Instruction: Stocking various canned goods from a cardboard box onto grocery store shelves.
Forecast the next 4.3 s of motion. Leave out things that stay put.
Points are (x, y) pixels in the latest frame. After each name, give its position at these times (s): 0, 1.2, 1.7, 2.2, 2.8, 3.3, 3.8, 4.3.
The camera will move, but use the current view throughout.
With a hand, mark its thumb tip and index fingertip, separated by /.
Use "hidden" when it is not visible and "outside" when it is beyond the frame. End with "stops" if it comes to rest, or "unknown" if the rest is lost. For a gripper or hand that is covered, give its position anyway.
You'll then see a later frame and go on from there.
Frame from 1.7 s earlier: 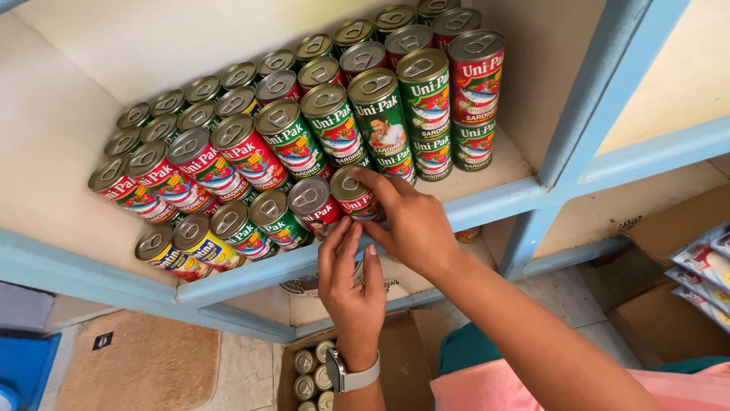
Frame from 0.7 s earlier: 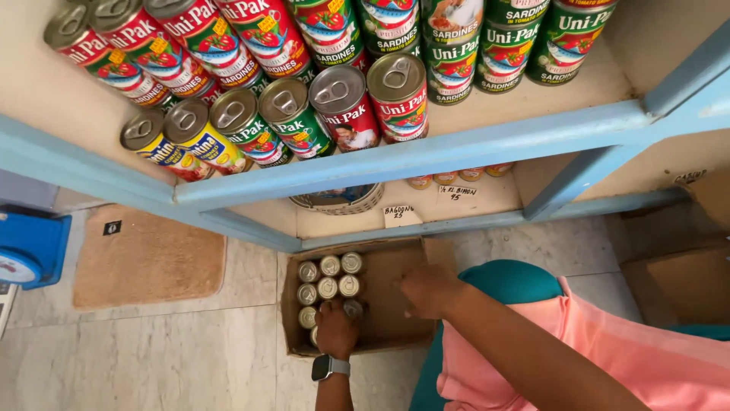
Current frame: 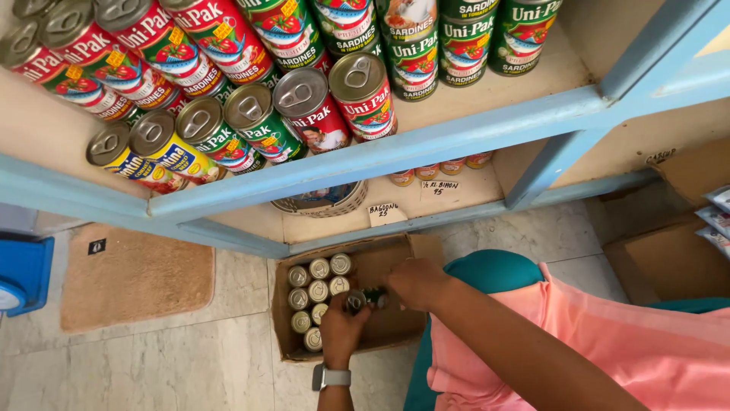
green Uni-Pak sardine can: (365, 300) (453, 115) (450, 94) (450, 77) (448, 77) (453, 83) (453, 83) (422, 95)
left hand: (370, 306)/(348, 291) (453, 160)/(425, 115) (456, 157)/(426, 111) (460, 159)/(440, 113) (462, 161)/(447, 119) (424, 118)/(422, 86) (410, 120)/(419, 85) (344, 252)/(340, 239)
right hand: (406, 309)/(389, 284) (472, 142)/(483, 55) (463, 130)/(484, 36) (456, 112)/(477, 22) (456, 118)/(459, 44) (447, 125)/(460, 47) (446, 123)/(459, 45) (457, 129)/(531, 40)

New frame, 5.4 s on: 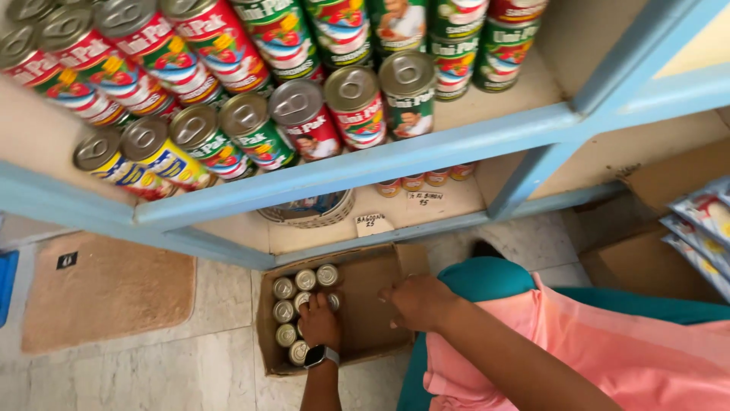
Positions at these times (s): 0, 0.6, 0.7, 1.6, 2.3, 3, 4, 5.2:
yellow Argentina corned beef can: (332, 301) (336, 310) (338, 310) (408, 248) (473, 85) (479, 85) (467, 75) (467, 75)
left hand: (325, 309)/(323, 300) (352, 313)/(324, 287) (351, 319)/(325, 290) (456, 265)/(410, 221) (533, 103)/(537, 60) (517, 88)/(515, 49) (501, 150)/(503, 106) (333, 334)/(311, 341)
right hand: (394, 329)/(383, 299) (404, 325)/(395, 299) (408, 325)/(400, 298) (452, 267)/(444, 196) (507, 118)/(539, 24) (510, 108)/(552, 9) (497, 115)/(543, 30) (373, 339)/(363, 310)

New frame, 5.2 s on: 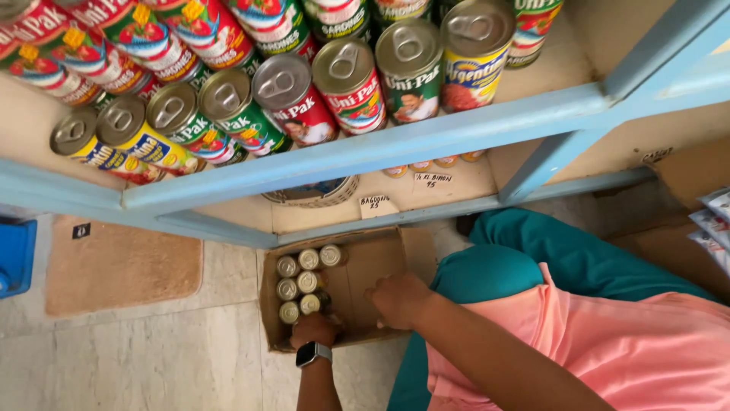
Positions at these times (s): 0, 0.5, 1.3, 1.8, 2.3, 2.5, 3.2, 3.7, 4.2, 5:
yellow Argentina corned beef can: (319, 321) (349, 287) (518, 185) (628, 51) (606, 25) (607, 17) (605, 12) (597, 21) (587, 23) (584, 19)
left hand: (341, 318)/(321, 323) (362, 298)/(336, 269) (573, 241)/(562, 201) (676, 104)/(706, 40) (672, 55)/outside (665, 46)/outside (653, 32)/outside (606, 56)/outside (587, 63)/(592, 5) (607, 40)/(614, 1)
right hand: (379, 327)/(370, 298) (384, 314)/(367, 280) (532, 209)/(577, 182) (642, 86)/outside (589, 84)/outside (593, 76)/outside (591, 68)/outside (581, 71)/outside (560, 73)/outside (565, 52)/outside

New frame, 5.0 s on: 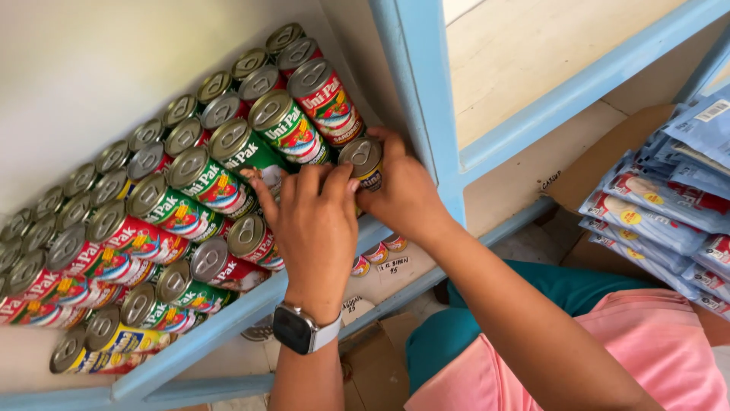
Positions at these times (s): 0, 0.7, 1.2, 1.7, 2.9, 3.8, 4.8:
yellow Argentina corned beef can: (364, 163) (365, 163) (362, 162) (364, 167) (374, 180) stops
yellow Argentina corned beef can: hidden hidden hidden hidden hidden outside (120, 391)
left hand: (355, 185)/(347, 167) (357, 182)/(350, 165) (362, 184)/(348, 170) (369, 195)/(345, 172) outside outside outside
right hand: (354, 188)/(375, 129) (357, 184)/(382, 128) (358, 184)/(379, 135) (365, 191)/(377, 137) outside/(308, 410) outside (214, 395)/(180, 373)

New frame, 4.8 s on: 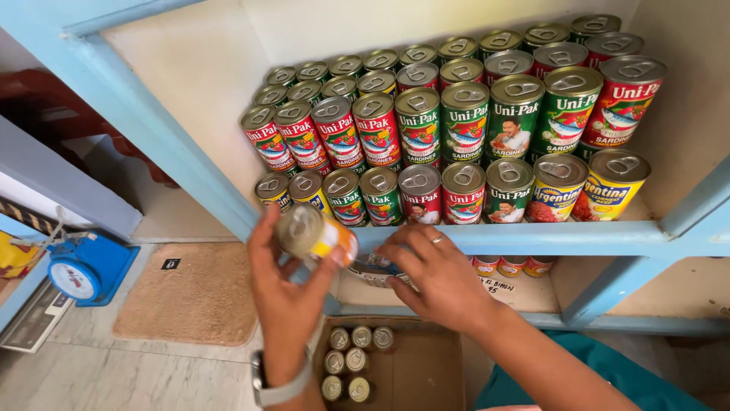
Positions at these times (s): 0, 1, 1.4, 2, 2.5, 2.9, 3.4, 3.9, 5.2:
yellow Argentina corned beef can: (316, 236) (273, 162) (275, 163) (274, 166) (259, 162) stops
green Uni-Pak sardine can: (359, 389) (359, 389) (359, 389) (359, 389) (359, 389) (359, 389) (388, 384) (373, 320) (289, 165)
left hand: (337, 253)/(280, 212) (276, 159)/(256, 146) (279, 162)/(260, 145) (278, 168)/(260, 139) (321, 240)/(314, 228) (369, 372)/(359, 358) (400, 390)/(380, 369) (390, 334)/(352, 311) (311, 202)/(280, 190)
right hand: (392, 282)/(383, 248) (404, 269)/(396, 253) (404, 268)/(397, 257) (403, 269)/(398, 258) (405, 280)/(396, 268) (421, 373)/(404, 346) (430, 379)/(414, 350) (390, 344)/(377, 300) (285, 184)/(286, 135)

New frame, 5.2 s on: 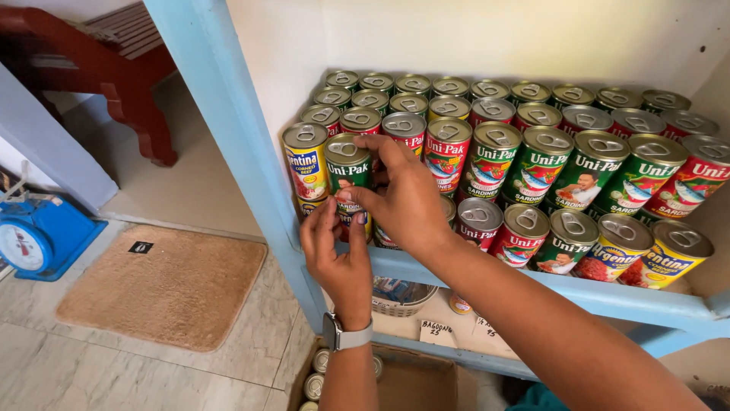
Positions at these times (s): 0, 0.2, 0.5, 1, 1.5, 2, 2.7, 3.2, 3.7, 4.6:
green Uni-Pak sardine can: outside outside outside outside outside (311, 406) (313, 398) (360, 388) (431, 357) (409, 196)
left hand: (358, 216)/(331, 197) (356, 217)/(333, 197) (357, 218)/(336, 196) (358, 220)/(336, 197) (359, 224)/(336, 203) (330, 266)/(317, 254) (314, 398)/(307, 386) (362, 406)/(345, 357) (425, 379)/(391, 303) (415, 234)/(388, 214)
right hand: (344, 192)/(359, 141) (346, 186)/(363, 136) (348, 190)/(367, 133) (353, 200)/(372, 128) (372, 224)/(389, 153) (402, 342)/(399, 320) (422, 395)/(407, 364) (424, 399)/(409, 372) (442, 390)/(422, 321) (412, 216)/(420, 147)

